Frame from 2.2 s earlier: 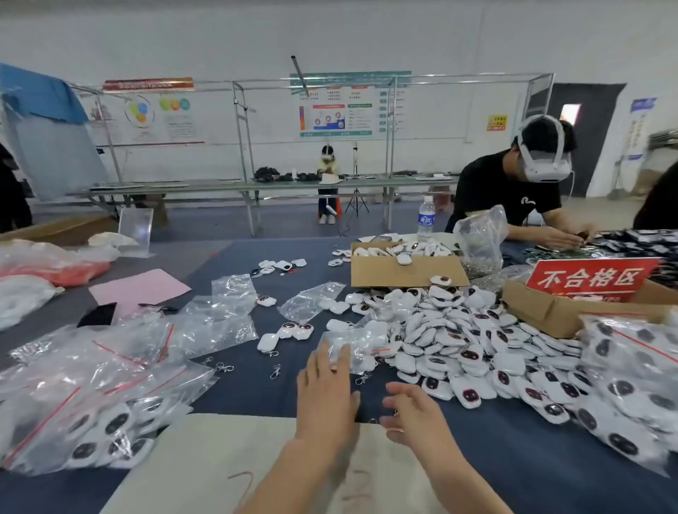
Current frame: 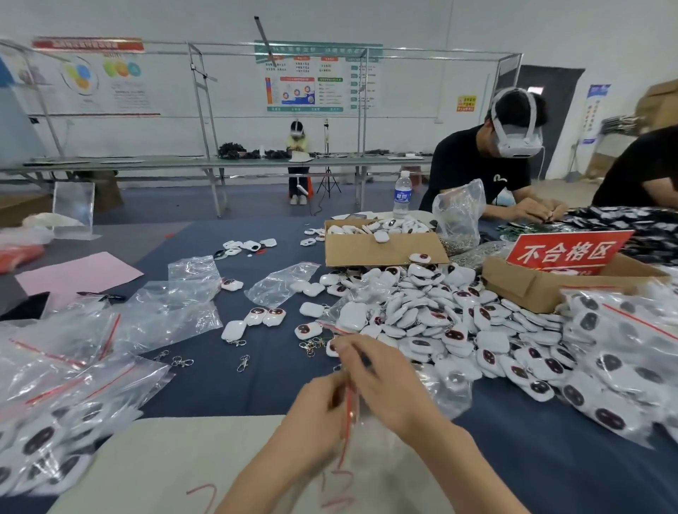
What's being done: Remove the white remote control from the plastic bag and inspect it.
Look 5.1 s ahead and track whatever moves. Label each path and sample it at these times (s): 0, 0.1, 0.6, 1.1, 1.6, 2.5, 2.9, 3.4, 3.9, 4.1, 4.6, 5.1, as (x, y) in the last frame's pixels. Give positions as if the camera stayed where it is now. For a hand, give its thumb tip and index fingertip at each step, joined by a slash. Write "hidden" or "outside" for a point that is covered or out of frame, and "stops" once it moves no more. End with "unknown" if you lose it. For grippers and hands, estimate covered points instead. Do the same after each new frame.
clear zip bag with red seal: (403, 397) (377, 416) (398, 420) (414, 419) stops
white key fob remote: (337, 348) (337, 348) (343, 345) (324, 351) (319, 355) (330, 359) (328, 360) (321, 358) (326, 354) (328, 353) (325, 349) (319, 350)
left hand: (349, 401)/(352, 419) (331, 389)/(332, 397) (345, 352)/(343, 333) (328, 360)/(329, 328) (321, 358)/(326, 344) (333, 371)/(339, 349) (330, 370)/(332, 353) (315, 373)/(329, 356) (322, 358)/(324, 340) (324, 362)/(330, 355) (323, 351)/(331, 361) (310, 347)/(318, 377)
right hand: (340, 345)/(331, 356) (346, 354)/(350, 381) (355, 367)/(373, 382) (324, 346)/(317, 323) (327, 355)/(312, 343) (337, 358)/(325, 349) (336, 362)/(324, 353) (318, 375)/(320, 347) (335, 371)/(325, 347) (340, 365)/(328, 343) (349, 340)/(333, 349) (356, 348)/(337, 351)

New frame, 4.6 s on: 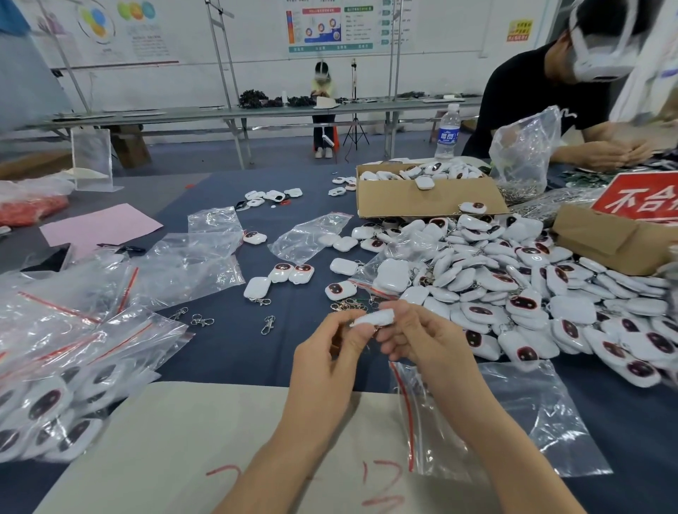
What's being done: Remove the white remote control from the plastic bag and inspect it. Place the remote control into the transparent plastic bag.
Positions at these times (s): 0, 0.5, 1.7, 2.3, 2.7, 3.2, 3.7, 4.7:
clear zip bag with red seal: (500, 419) (500, 419) (495, 423) (504, 422) (502, 425) (485, 424) stops
white key fob remote: (373, 320) (367, 322) (405, 401) (454, 437) stops
white key fob remote: hidden hidden (439, 310) (439, 310) (439, 310) (437, 312) (380, 329) (370, 330)
left hand: (364, 318)/(373, 330) (347, 312)/(357, 348) (390, 369)/(375, 405) (424, 397)/(427, 362) (423, 410)/(434, 342) (373, 349)/(386, 335) (375, 324)/(384, 315) (359, 323)/(374, 318)
right hand: (398, 305)/(375, 315) (403, 314)/(380, 317) (426, 346)/(394, 356) (434, 345)/(408, 340) (420, 351)/(407, 358) (431, 321)/(441, 297) (384, 318)/(368, 287) (377, 322)/(369, 309)

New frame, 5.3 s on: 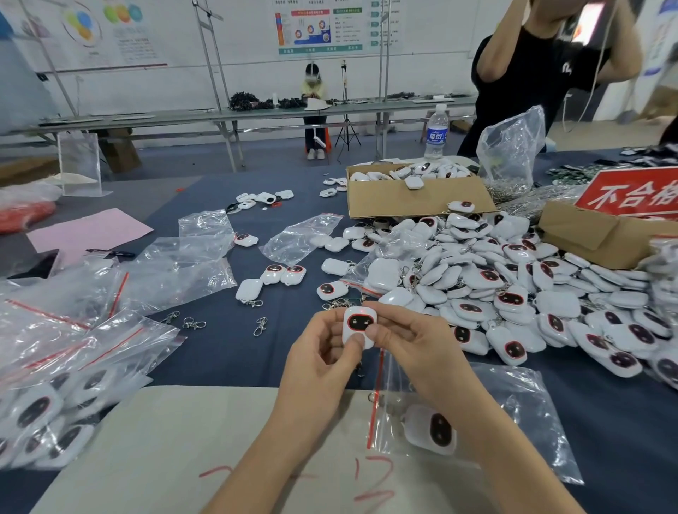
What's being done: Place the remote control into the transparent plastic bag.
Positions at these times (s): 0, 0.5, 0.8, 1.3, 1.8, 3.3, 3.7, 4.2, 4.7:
clear zip bag with red seal: (470, 415) (470, 415) (470, 415) (470, 415) (470, 415) (467, 414) (462, 413) (455, 410) (455, 410)
white key fob remote: (359, 326) (359, 329) (359, 323) (364, 320) (365, 323) (409, 378) (410, 389) stops
white key fob remote: hidden hidden hidden hidden hidden hidden (433, 320) (434, 319) (368, 343)
left hand: (360, 333)/(364, 314) (356, 334)/(362, 323) (358, 333)/(357, 308) (351, 335)/(352, 311) (349, 323)/(365, 324) (386, 360)/(396, 372) (369, 350)/(385, 376) (334, 334)/(359, 345) (362, 327)/(385, 338)
right hand: (363, 326)/(356, 304) (362, 336)/(359, 320) (363, 331)/(364, 317) (374, 343)/(367, 303) (376, 319)/(370, 314) (379, 334)/(371, 334) (377, 331)/(367, 328) (429, 318)/(433, 301) (377, 317)/(355, 314)

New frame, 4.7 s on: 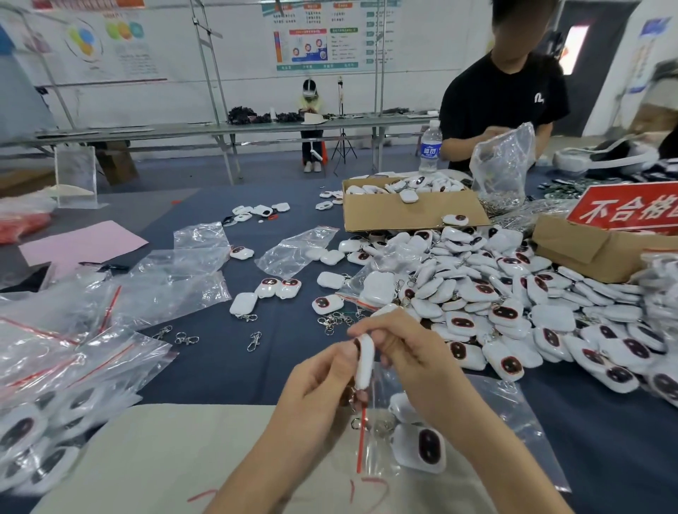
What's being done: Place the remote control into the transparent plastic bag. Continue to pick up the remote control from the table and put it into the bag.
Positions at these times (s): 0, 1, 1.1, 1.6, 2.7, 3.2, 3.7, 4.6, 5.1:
white key fob remote: (363, 360) (347, 353) (346, 353) (353, 346) (346, 343) (353, 330) (351, 340) (328, 358) (376, 382)
left hand: (357, 344)/(381, 354) (350, 338)/(354, 336) (346, 341)/(351, 337) (353, 347)/(364, 329) (338, 351)/(348, 341) (346, 344)/(352, 320) (346, 343)/(348, 337) (325, 341)/(334, 358) (359, 370)/(363, 353)
right hand: (372, 333)/(349, 330) (352, 343)/(340, 324) (352, 343)/(338, 326) (356, 340)/(349, 325) (344, 354)/(343, 325) (364, 354)/(350, 311) (362, 339)/(349, 321) (395, 326)/(386, 348) (375, 353)/(377, 376)

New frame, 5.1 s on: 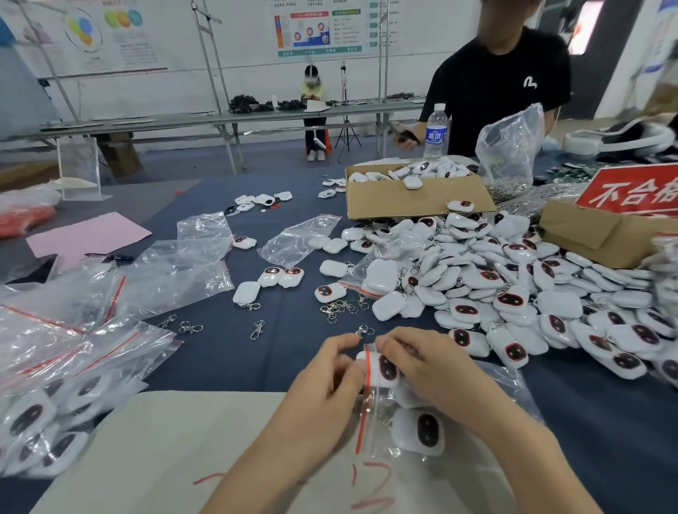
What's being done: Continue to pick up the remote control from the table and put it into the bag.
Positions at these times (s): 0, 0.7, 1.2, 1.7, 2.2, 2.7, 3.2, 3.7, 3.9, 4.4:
clear zip bag with red seal: (450, 410) (435, 400) stops
white key fob remote: (378, 369) (404, 361) stops
white key fob remote: (468, 341) (466, 335) (406, 304) (347, 335) (343, 335) (348, 331) (349, 330) (343, 327) (350, 319) (347, 328)
left hand: (362, 357)/(366, 340) (313, 361)/(347, 343) (319, 331)/(336, 322) (358, 336)/(363, 320) (340, 329)/(355, 324) (349, 332)/(359, 315) (353, 338)/(358, 314) (335, 339)/(343, 327) (340, 329)/(342, 305) (343, 331)/(348, 325)
right hand: (378, 339)/(379, 362) (433, 320)/(443, 289) (418, 303)/(407, 280) (366, 334)/(349, 310) (354, 335)/(343, 316) (357, 326)/(348, 315) (360, 326)/(348, 313) (347, 338)/(346, 311) (358, 339)/(352, 299) (359, 328)/(350, 313)

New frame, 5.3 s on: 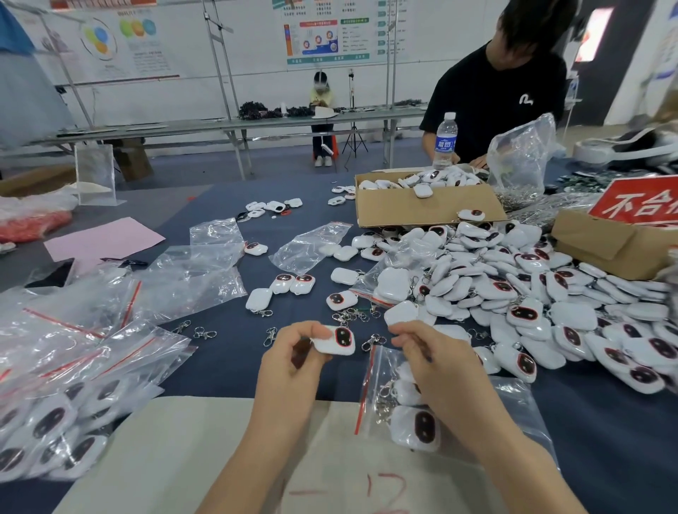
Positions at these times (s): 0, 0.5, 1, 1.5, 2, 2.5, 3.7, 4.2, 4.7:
clear zip bag with red seal: (453, 411) (454, 409) (462, 412) (451, 407) (436, 401) stops
white key fob remote: (334, 340) (370, 386) (397, 395) (408, 404) stops
white key fob remote: (451, 335) (451, 335) (451, 335) (450, 335) (448, 336) (445, 326) (370, 316) stops
left hand: (326, 346)/(334, 335) (359, 372)/(371, 367) (398, 381)/(393, 355) (378, 381)/(390, 368) (331, 347)/(343, 335) (330, 346)/(348, 337) (364, 313)/(378, 313) (376, 317)/(382, 307) (373, 326)/(377, 308)
right hand: (403, 337)/(386, 332) (392, 346)/(379, 346) (394, 345)/(379, 341) (436, 318)/(416, 306) (460, 335)/(455, 315) (436, 326)/(443, 313) (377, 312)/(367, 301) (385, 310)/(373, 304) (378, 319)/(370, 306)

